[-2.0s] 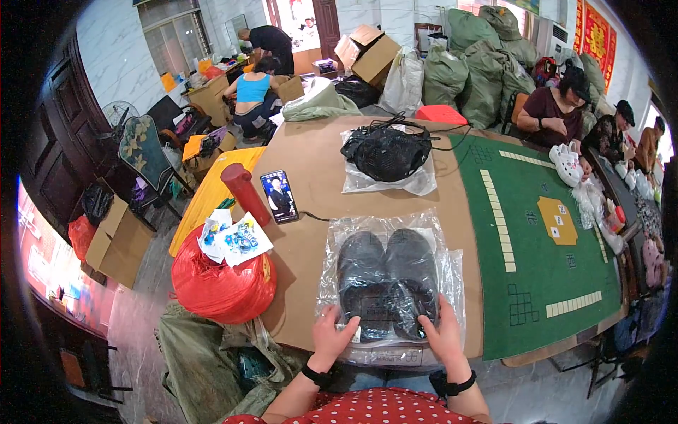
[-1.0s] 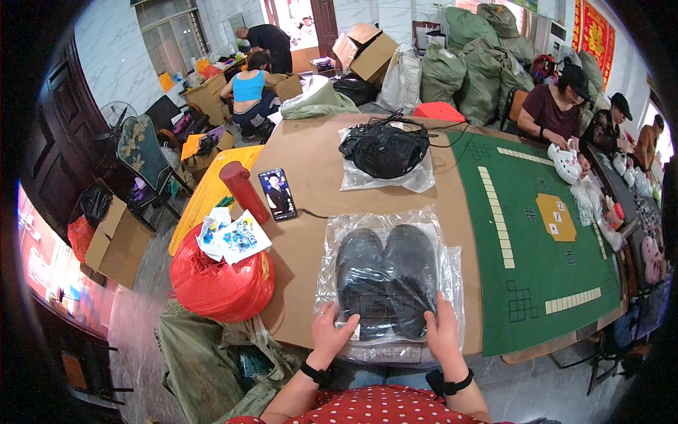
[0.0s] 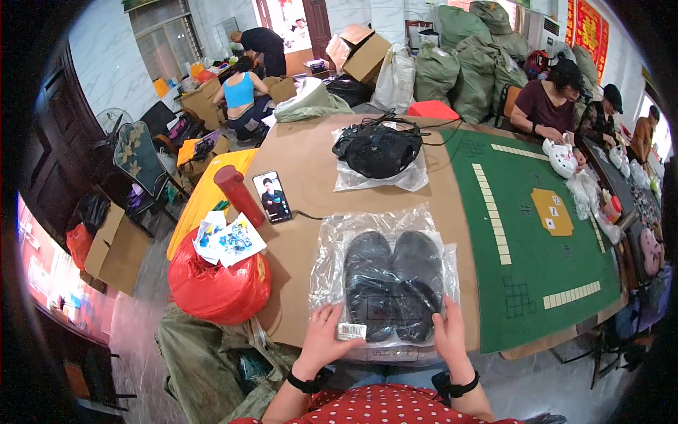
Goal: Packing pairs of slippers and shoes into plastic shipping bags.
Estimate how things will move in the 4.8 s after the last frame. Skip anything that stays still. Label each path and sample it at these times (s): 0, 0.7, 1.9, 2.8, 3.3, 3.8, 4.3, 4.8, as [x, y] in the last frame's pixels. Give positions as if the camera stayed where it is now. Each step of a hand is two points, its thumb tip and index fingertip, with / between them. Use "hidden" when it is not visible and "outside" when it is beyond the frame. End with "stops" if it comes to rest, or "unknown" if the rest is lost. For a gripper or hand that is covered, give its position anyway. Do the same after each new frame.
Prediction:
black slippers in clear bag: [390, 286] [387, 284] [393, 272] [391, 275] stops
white clog with charms, strap back: [560, 159] [560, 159] [560, 159] [560, 159] [560, 159] [560, 159] [560, 159] [545, 228]
left hand: [363, 341]/[339, 303] [346, 344]/[344, 315] [340, 345]/[340, 335] [330, 335]/[332, 328] [367, 348]/[370, 336] [343, 340]/[343, 335] [345, 338]/[329, 317] [348, 339]/[330, 315]
right hand: [434, 317]/[445, 297] [415, 345]/[441, 304] [350, 347]/[348, 335] [382, 342]/[382, 335] [384, 343]/[382, 336] [390, 343]/[390, 336] [419, 325]/[422, 321] [536, 237]/[549, 227]

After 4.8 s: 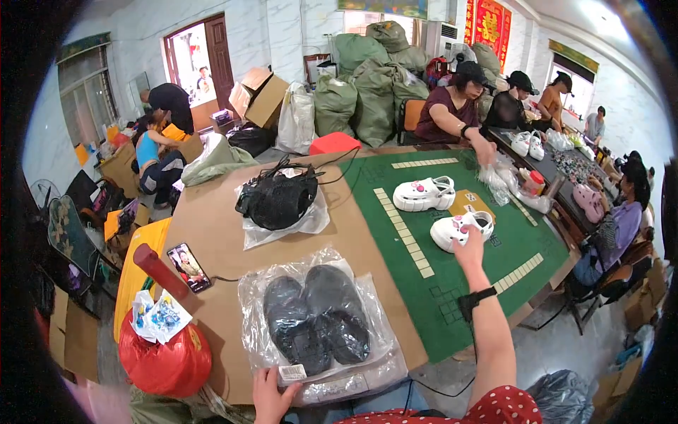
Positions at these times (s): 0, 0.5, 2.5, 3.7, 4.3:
black slippers in clear bag: [314, 319] [311, 321] [313, 320] [155, 410] outside
white clog with charms, strap back: [460, 230] [438, 225] [407, 288] stops
left hand: [298, 386]/[274, 369] [292, 386]/[272, 368] [296, 376]/[274, 362] outside unknown
right hand: [455, 240]/[466, 226] [439, 221]/[450, 200] [371, 340]/[385, 320] [339, 370]/[332, 353] [350, 367]/[347, 358]

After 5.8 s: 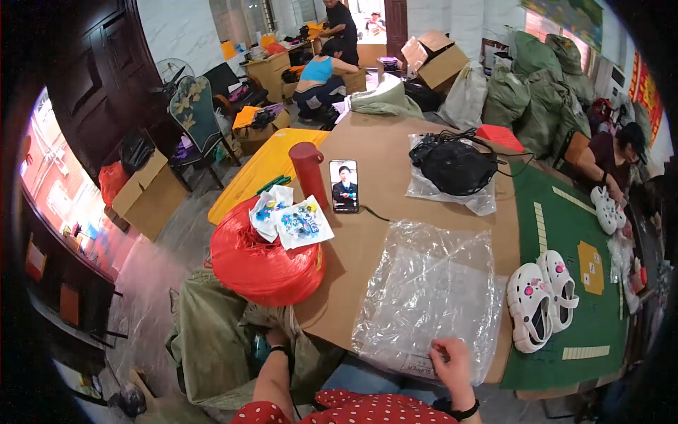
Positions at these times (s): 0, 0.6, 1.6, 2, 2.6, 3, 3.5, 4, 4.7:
white clog with charms, strap back: [529, 306] [529, 306] [529, 306] [527, 305] [528, 360] [477, 401] [455, 362] [421, 315] [410, 310]
white clog with charms, strap forward: [557, 289] [557, 289] [558, 283] [556, 280] [542, 306] [479, 352] [490, 328] [466, 300] [458, 297]
left hand: [282, 332]/[275, 324] [333, 357]/[322, 347] [421, 361]/[433, 330] [404, 354]/[409, 326] [410, 329]/[412, 326] [430, 329]/[432, 321] [439, 352]/[452, 342] [436, 382]/[455, 374] [433, 399]/[462, 398]
right hand: [431, 353]/[436, 346] [431, 357]/[433, 343] [543, 312]/[576, 293] [539, 306]/[554, 293] [545, 355]/[553, 334] [503, 385]/[501, 370] [472, 363]/[477, 350] [443, 332]/[453, 321] [437, 327]/[445, 312]

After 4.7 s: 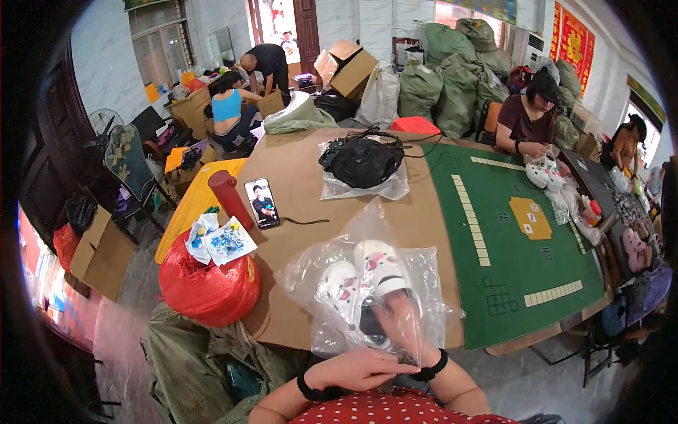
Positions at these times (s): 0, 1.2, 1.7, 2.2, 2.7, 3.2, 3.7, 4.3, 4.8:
white clog with charms, strap back: [345, 299] [357, 265] stops
white clog with charms, strap forward: [385, 276] [401, 248] [396, 257] [398, 258] [399, 258] stops
left hand: [391, 374]/[419, 366] [318, 341]/[329, 314] [320, 350]/[313, 316] [361, 316]/[356, 289] [333, 302]/[313, 283] [356, 310]/[332, 294] [353, 311]/[334, 293] [312, 333]/[305, 311] [304, 341]/[303, 320]
right hand: [377, 309]/[381, 293] [379, 277]/[393, 257] [426, 364]/[416, 352] [405, 297]/[424, 268] [422, 288]/[443, 270] [405, 292]/[415, 286] [417, 296]/[423, 287] [451, 319]/[451, 311] [462, 325]/[463, 312]

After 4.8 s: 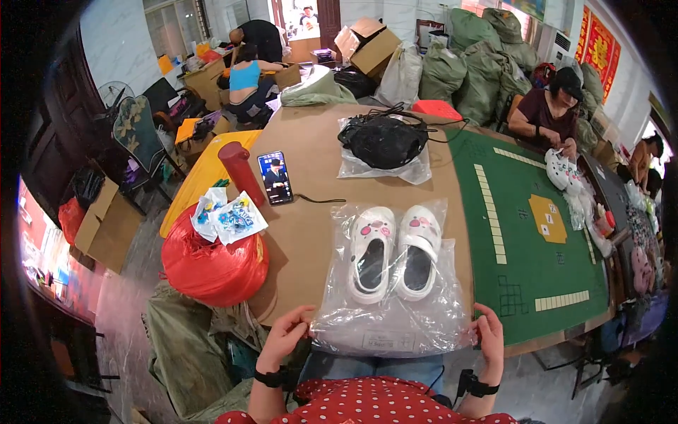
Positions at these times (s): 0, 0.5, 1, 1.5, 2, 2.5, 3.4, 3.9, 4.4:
left hand: [311, 328]/[311, 305] [321, 335]/[333, 322] [324, 331]/[336, 319] [329, 335]/[340, 326] [321, 302]/[328, 305] [333, 297]/[322, 282] [363, 315]/[365, 286] [349, 296]/[343, 272] [354, 294]/[343, 271]
right hand: [473, 323]/[474, 309] [459, 336]/[461, 329] [458, 328]/[461, 323] [465, 324]/[464, 324] [467, 306]/[465, 309] [454, 293]/[458, 296] [412, 301]/[420, 287] [417, 297]/[435, 279] [417, 295]/[432, 278]

